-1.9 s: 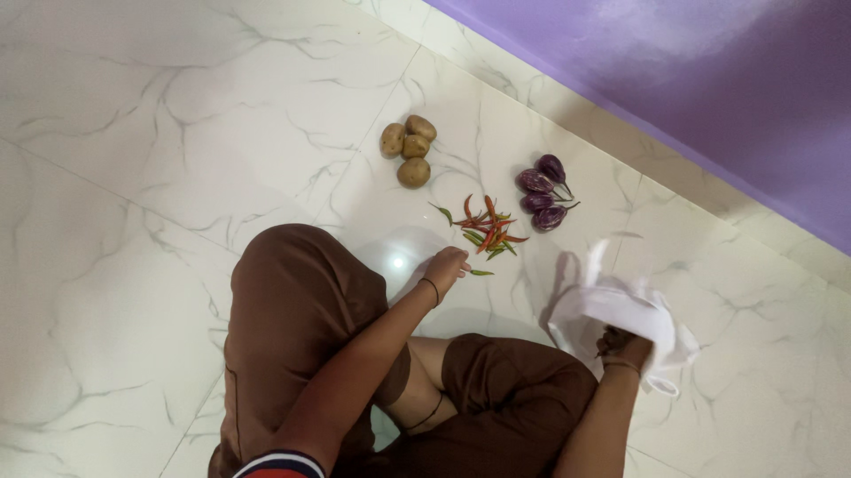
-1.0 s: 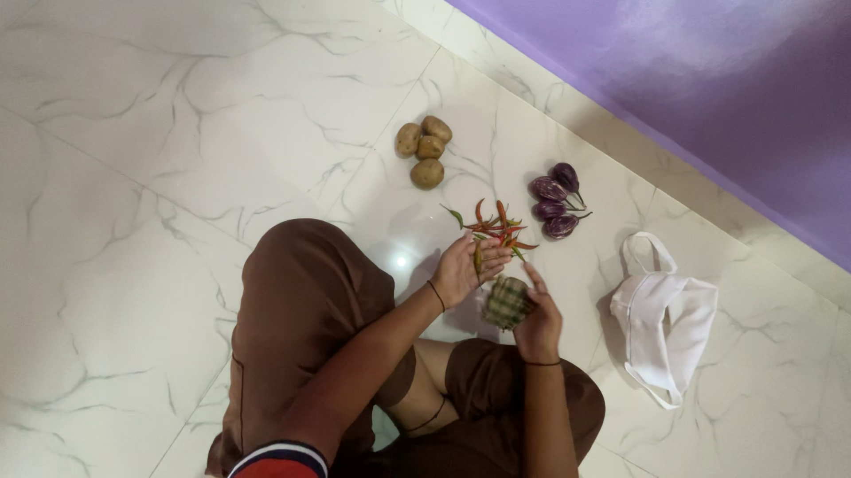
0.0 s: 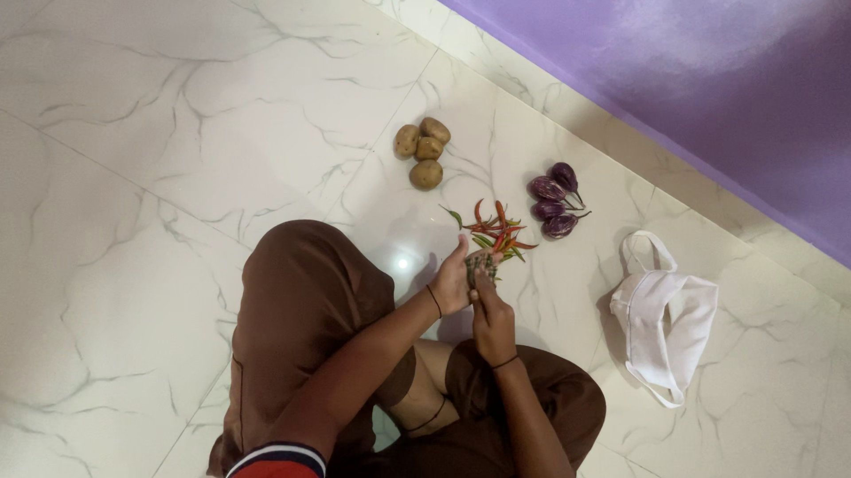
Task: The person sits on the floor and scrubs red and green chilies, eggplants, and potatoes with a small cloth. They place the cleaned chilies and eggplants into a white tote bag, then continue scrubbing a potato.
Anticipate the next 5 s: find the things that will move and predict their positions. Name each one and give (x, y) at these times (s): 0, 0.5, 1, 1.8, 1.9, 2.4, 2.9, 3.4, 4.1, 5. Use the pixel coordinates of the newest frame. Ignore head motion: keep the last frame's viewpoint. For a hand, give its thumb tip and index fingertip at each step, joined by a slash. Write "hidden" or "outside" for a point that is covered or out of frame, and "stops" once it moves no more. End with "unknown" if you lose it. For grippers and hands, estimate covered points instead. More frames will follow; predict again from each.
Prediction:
green checked cloth: (481, 268) (535, 296) (495, 285) (541, 291) (527, 280) (486, 273) (533, 283) (481, 271) (532, 277) (475, 276)
yellowish-green chili: (487, 266) (483, 265) (488, 272) (496, 283) (497, 285) (486, 272) (476, 260) (471, 263) (464, 266) hidden
left hand: (457, 236)/(493, 252) (455, 225)/(499, 240) (468, 233)/(512, 257) (485, 244)/(516, 259) (485, 242)/(517, 260) (448, 225)/(492, 243) (453, 219)/(493, 231) (464, 229)/(496, 243) (467, 244)/(493, 246) (451, 228)/(499, 240)
right hand: (474, 292)/(476, 270) (544, 294)/(541, 275) (485, 294)/(487, 288) (543, 289)/(553, 277) (528, 288)/(532, 274) (477, 293)/(474, 271) (551, 289)/(549, 274) (475, 293)/(474, 268) (544, 289)/(557, 268) (466, 302)/(460, 275)

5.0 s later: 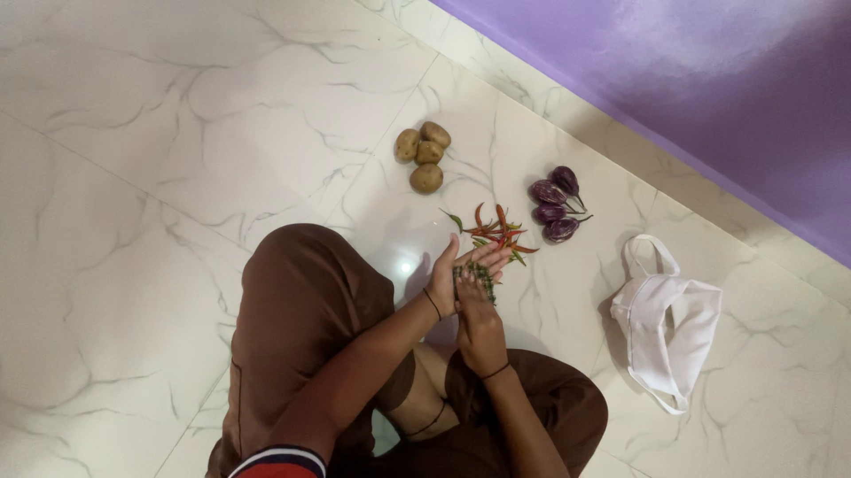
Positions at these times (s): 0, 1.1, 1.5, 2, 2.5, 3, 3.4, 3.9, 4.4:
white tote bag: (665, 328) (665, 328) (665, 328) (665, 328) (665, 328) (665, 328) (666, 319) (634, 320) (626, 324)
green checked cloth: (473, 279) (484, 276) (472, 286) (500, 284) (473, 277) (473, 306) (629, 367) (585, 349) (536, 289)
right hand: (464, 305)/(459, 278) (466, 292)/(467, 267) (457, 305)/(454, 282) (508, 296)/(508, 276) (457, 297)/(458, 269) (496, 308)/(488, 299) (658, 347)/(662, 357) (604, 319)/(612, 346) (529, 290)/(541, 272)

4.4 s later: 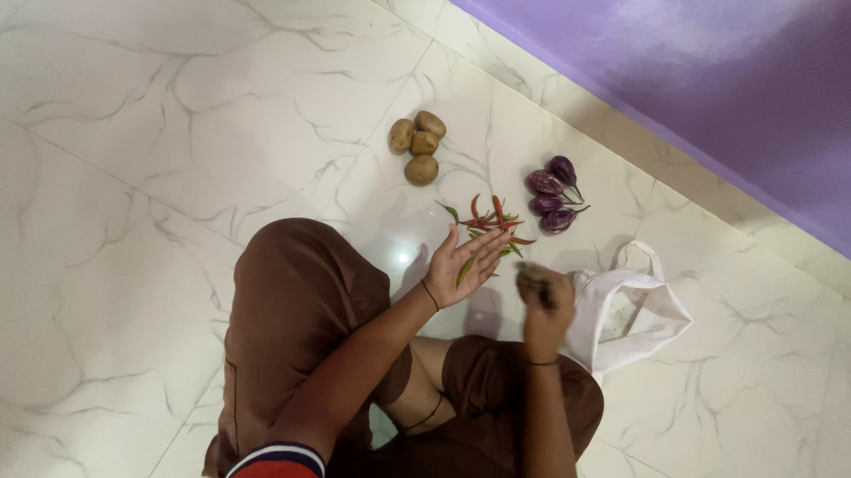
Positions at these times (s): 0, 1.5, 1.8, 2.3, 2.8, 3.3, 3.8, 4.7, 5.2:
green checked cloth: (535, 283) (455, 263) (449, 284) (455, 267) (447, 285) (475, 270) (451, 281) (468, 304) (466, 273)
yellowish-green chili: (464, 271) hidden (449, 264) (453, 267) (457, 270) (461, 272) (445, 259) (467, 241) (467, 241)
left hand: (450, 222)/(501, 230) (433, 218)/(481, 218) (424, 212)/(476, 211) (443, 218)/(494, 224) (460, 223)/(486, 216) (469, 232)/(493, 219) (445, 221)/(471, 210) (451, 241)/(452, 245) (481, 311)/(468, 305)
right hand: (528, 284)/(539, 265) (450, 291)/(448, 262) (468, 296)/(461, 285) (464, 278)/(462, 252) (461, 298)/(453, 279) (490, 284)/(492, 258) (459, 299)/(451, 286) (484, 281)/(510, 260) (487, 246)/(529, 228)

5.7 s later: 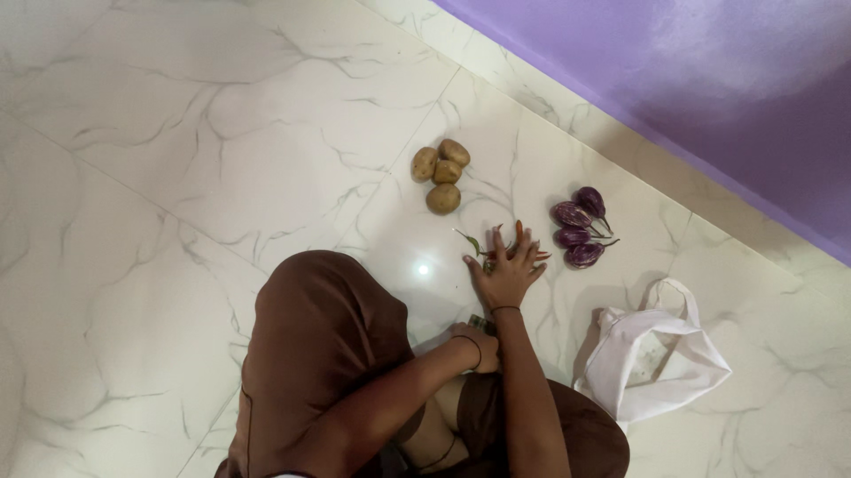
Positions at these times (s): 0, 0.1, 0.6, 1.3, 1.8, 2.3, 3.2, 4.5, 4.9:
bunch of red and green chilies: (513, 251) (513, 252) (504, 263) (674, 344) (660, 373) (638, 351) stops
small handful of chilies: hidden hidden hidden (500, 253) (500, 253) (500, 253) (496, 228) (680, 332) hidden
left hand: (494, 364)/(482, 357) (493, 364)/(481, 359) (490, 363)/(480, 357) (506, 357)/(498, 347) (502, 357)/(493, 351) (503, 360)/(488, 363) (492, 383)/(487, 380) (511, 366)/(514, 359) (503, 371)/(503, 359)
right hand: (466, 259)/(495, 230) (472, 255)/(489, 231) (490, 255)/(492, 252) (726, 328)/(715, 334) (696, 359)/(687, 361) (693, 347)/(690, 336) (475, 234)/(510, 204) (670, 329)/(673, 327) (608, 317)/(658, 325)

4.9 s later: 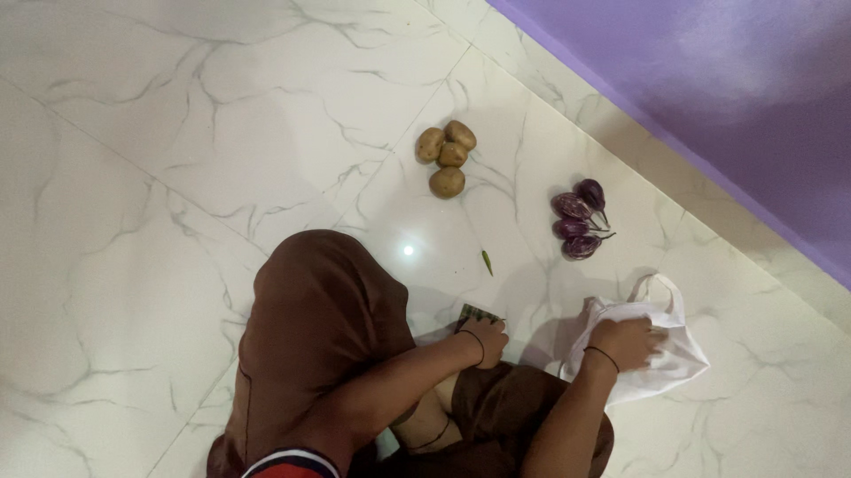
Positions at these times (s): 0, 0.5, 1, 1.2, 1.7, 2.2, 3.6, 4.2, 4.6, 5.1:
small green chili: (487, 262) (489, 270) (638, 325) hidden hidden hidden hidden hidden hidden hidden
bunch of purple eggplants: (578, 219) (578, 219) (578, 219) (578, 219) (580, 205) (569, 209) (653, 372) (643, 356) stops
right hand: (602, 308)/(650, 318) (489, 266)/(491, 261) (630, 320)/(652, 323) (602, 265)/(656, 264) (554, 211)/(593, 187) (551, 222)/(573, 201) (671, 360)/(661, 357) (687, 359)/(698, 352) (477, 232)/(517, 204) (417, 173)/(446, 141)

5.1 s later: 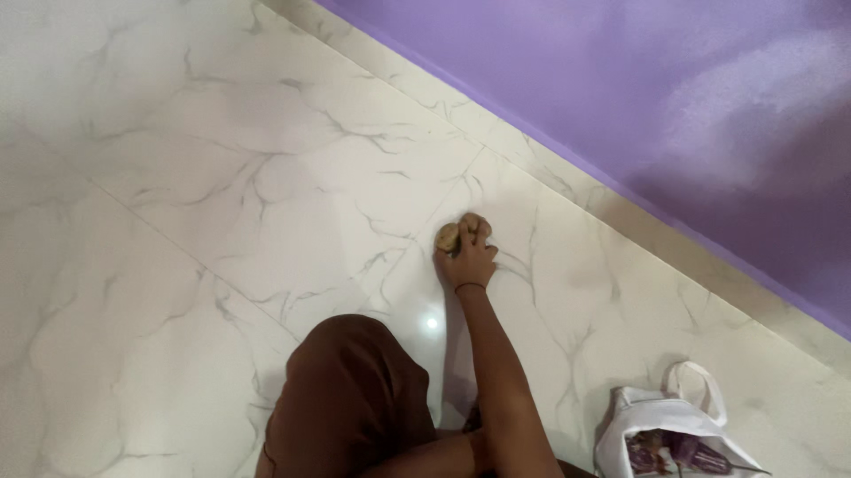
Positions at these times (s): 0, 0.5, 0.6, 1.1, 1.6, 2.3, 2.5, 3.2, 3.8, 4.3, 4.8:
green checked cloth: (485, 401) (485, 401) (485, 401) (485, 401) (485, 401) (485, 401) (485, 401) (485, 401) (473, 405) (559, 380) (500, 363)
bunch of brown potatoes: (463, 232) (463, 224) (462, 227) (481, 296) (678, 453) (669, 448) stops
round brown potato: (456, 260) (451, 260) (452, 264) (472, 336) (537, 390) (634, 470) (634, 468) (566, 402) (497, 346) (502, 358) hidden
left hand: (509, 442)/(516, 429) (498, 445)/(505, 434) (499, 444)/(506, 433) (503, 450)/(510, 439) (501, 438)/(502, 428) (511, 429)/(506, 420) (514, 426)/(509, 417) (524, 368)/(530, 379) (482, 324)/(503, 324) (497, 332)/(516, 335) (484, 329)/(521, 344)
right hand: (434, 251)/(461, 221) (437, 249)/(459, 218) (438, 251)/(459, 221) (460, 317)/(477, 284) (665, 440)/(701, 436) (689, 462)/(708, 476) (635, 451)/(652, 470) (561, 399)/(585, 386) (484, 401)/(494, 381) (556, 386)/(566, 379) (500, 367)/(502, 342)

